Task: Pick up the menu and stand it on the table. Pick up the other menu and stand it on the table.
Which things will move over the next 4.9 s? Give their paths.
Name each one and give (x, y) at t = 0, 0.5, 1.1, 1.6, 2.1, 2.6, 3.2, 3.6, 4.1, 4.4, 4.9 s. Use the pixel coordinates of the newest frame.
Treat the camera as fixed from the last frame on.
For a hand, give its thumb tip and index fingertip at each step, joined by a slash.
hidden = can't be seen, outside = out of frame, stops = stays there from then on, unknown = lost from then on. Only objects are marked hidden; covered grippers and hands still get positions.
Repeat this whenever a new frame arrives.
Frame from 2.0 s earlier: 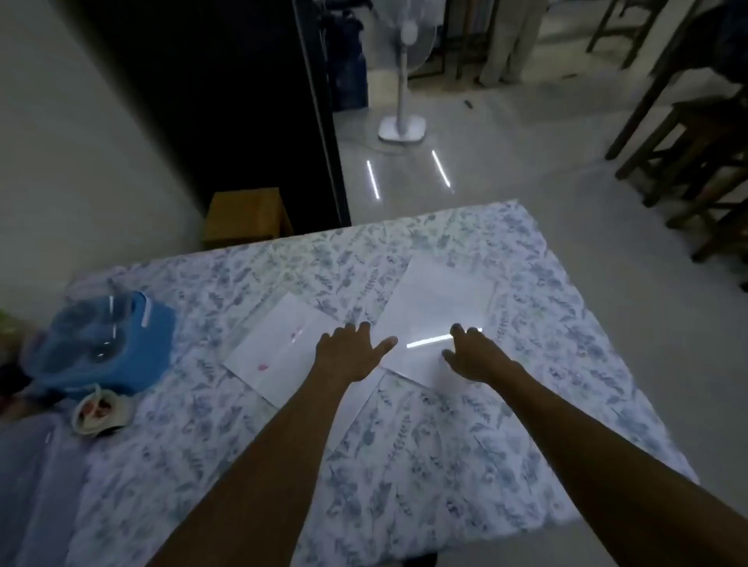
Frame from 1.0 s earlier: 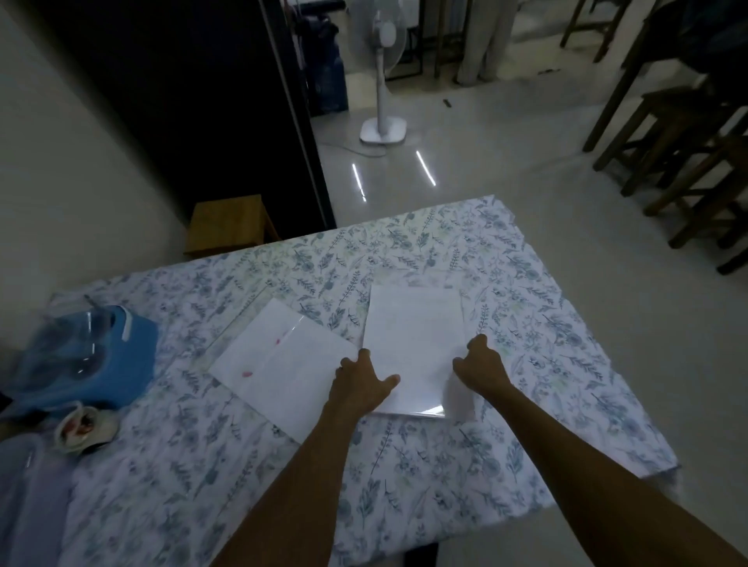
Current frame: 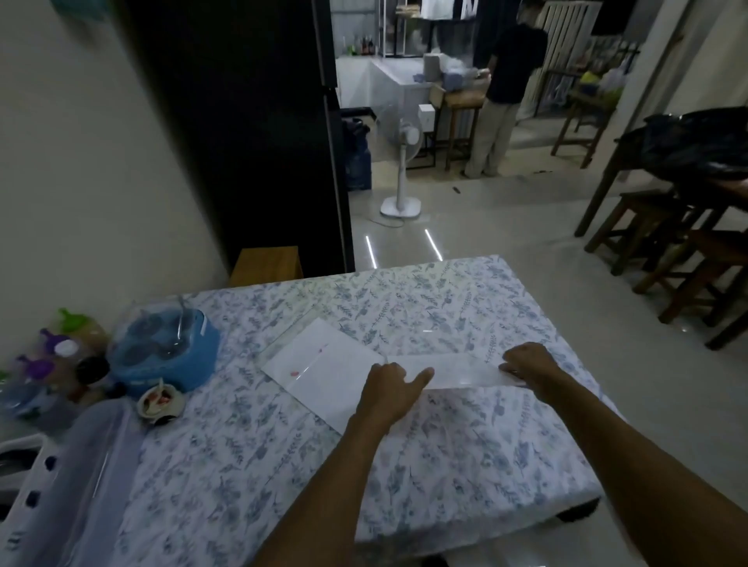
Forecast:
Thai food menu stand: (450, 371) (442, 302) (433, 287) stops
left hand: (432, 368)/(404, 375) (415, 283)/(407, 304) (404, 258)/(393, 275) (400, 254)/(390, 269) (398, 266)/(384, 266) (386, 291)/(370, 288) (330, 394)/(319, 396) (330, 395)/(309, 407) (326, 392)/(307, 404) (310, 393)/(292, 400) (284, 389)/(265, 385)
right hand: (508, 363)/(507, 361) (494, 288)/(493, 291) (472, 278)/(473, 277) (467, 277)/(470, 277) (469, 276)/(468, 278) (446, 295)/(458, 287) (365, 388)/(375, 379) (375, 384)/(393, 357) (375, 372)/(395, 360) (374, 379)/(387, 371) (370, 371)/(378, 364)

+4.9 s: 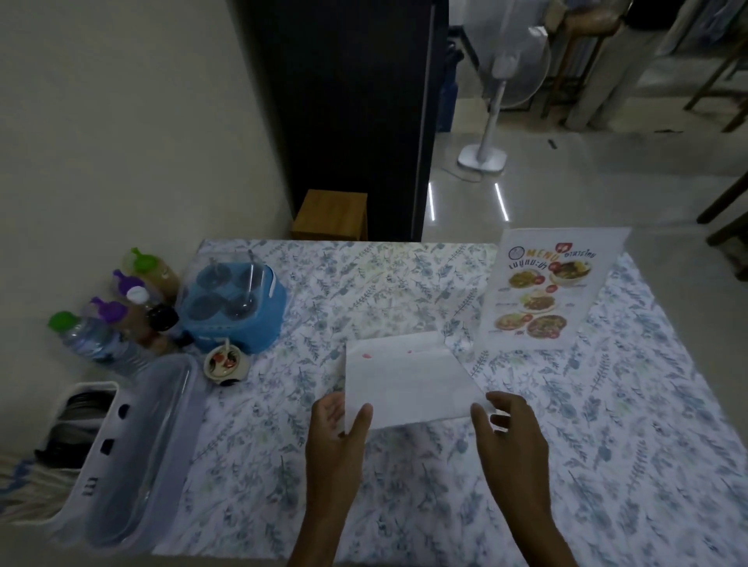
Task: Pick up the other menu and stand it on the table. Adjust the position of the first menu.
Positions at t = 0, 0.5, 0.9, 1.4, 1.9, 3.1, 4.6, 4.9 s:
Thai food menu stand: (545, 291) (545, 291) (545, 291) (545, 291) (545, 291) (545, 291) (545, 274) (597, 245)
Chinese food menu stand: (407, 380) (409, 395) (400, 343) (395, 323) (395, 321) stops
left hand: (367, 402)/(344, 389) (354, 418)/(331, 388) (335, 321)/(337, 314) (336, 275)/(336, 274) (340, 275)/(335, 269) (440, 322)/(434, 300) (529, 313)/(504, 303) (571, 278)/(549, 266)
right hand: (477, 404)/(487, 395) (489, 414)/(489, 405) (480, 309)/(478, 307) (467, 261)/(464, 265) (465, 255)/(463, 253) (512, 327)/(519, 312) (583, 319)/(583, 321) (622, 291)/(623, 288)

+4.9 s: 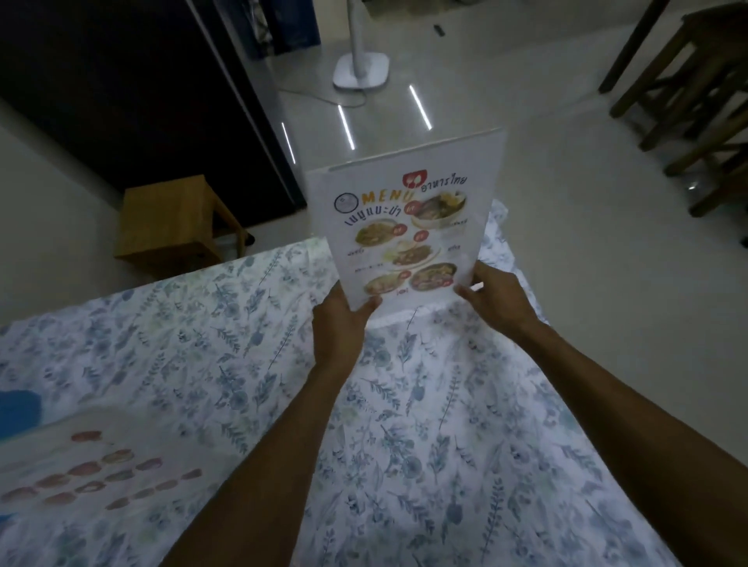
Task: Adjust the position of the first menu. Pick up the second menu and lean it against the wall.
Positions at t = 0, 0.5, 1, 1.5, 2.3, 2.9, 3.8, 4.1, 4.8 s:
Thai food menu stand: (407, 236) (428, 164) (428, 151) (428, 150) (429, 165) stops
Chinese food menu stand: (99, 470) (99, 470) (99, 470) (99, 470) (99, 470) (99, 470) (99, 470) (101, 468) (49, 368)
left hand: (380, 297)/(356, 280) (404, 225)/(389, 219) (402, 214)/(389, 218) (403, 215)/(385, 223) (397, 241)/(374, 230) (315, 389)/(293, 380) outside (66, 515)/(47, 482) (16, 410)/(13, 378)
right hand: (455, 287)/(460, 277) (478, 216)/(482, 207) (474, 209)/(477, 200) (472, 206)/(479, 201) (481, 230)/(492, 220) (381, 340)/(392, 321) (190, 519)/(228, 470) (159, 500)/(189, 446) (119, 406)/(149, 372)

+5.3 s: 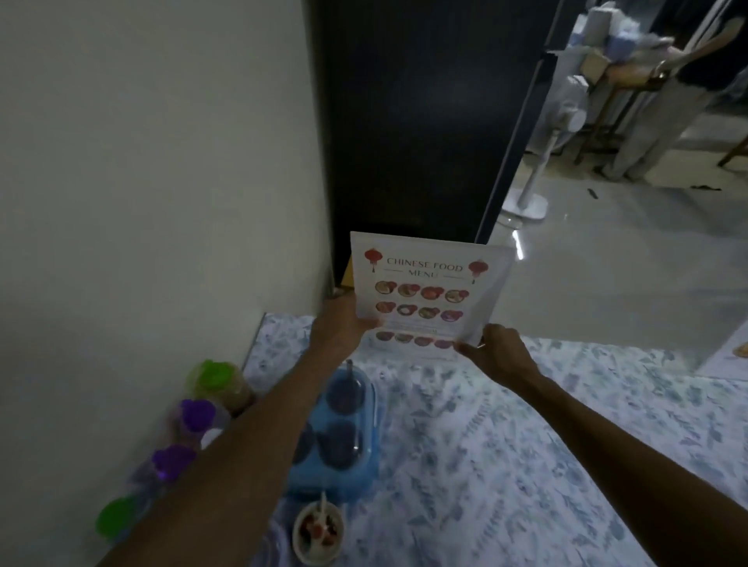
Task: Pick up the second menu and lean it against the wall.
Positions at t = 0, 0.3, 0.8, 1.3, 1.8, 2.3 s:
Chinese food menu stand: (422, 300) (338, 284) (302, 274) (296, 276) stops
left hand: (385, 319)/(369, 298) (308, 306)/(295, 288) (276, 297)/(256, 289) (266, 295)/(251, 297) (279, 295)/(263, 293) (296, 295)/(276, 285)
right hand: (456, 345)/(461, 330) (377, 321)/(379, 312) (341, 311)/(347, 301) (335, 313)/(343, 304) (328, 316)/(335, 303) (333, 315)/(340, 313)

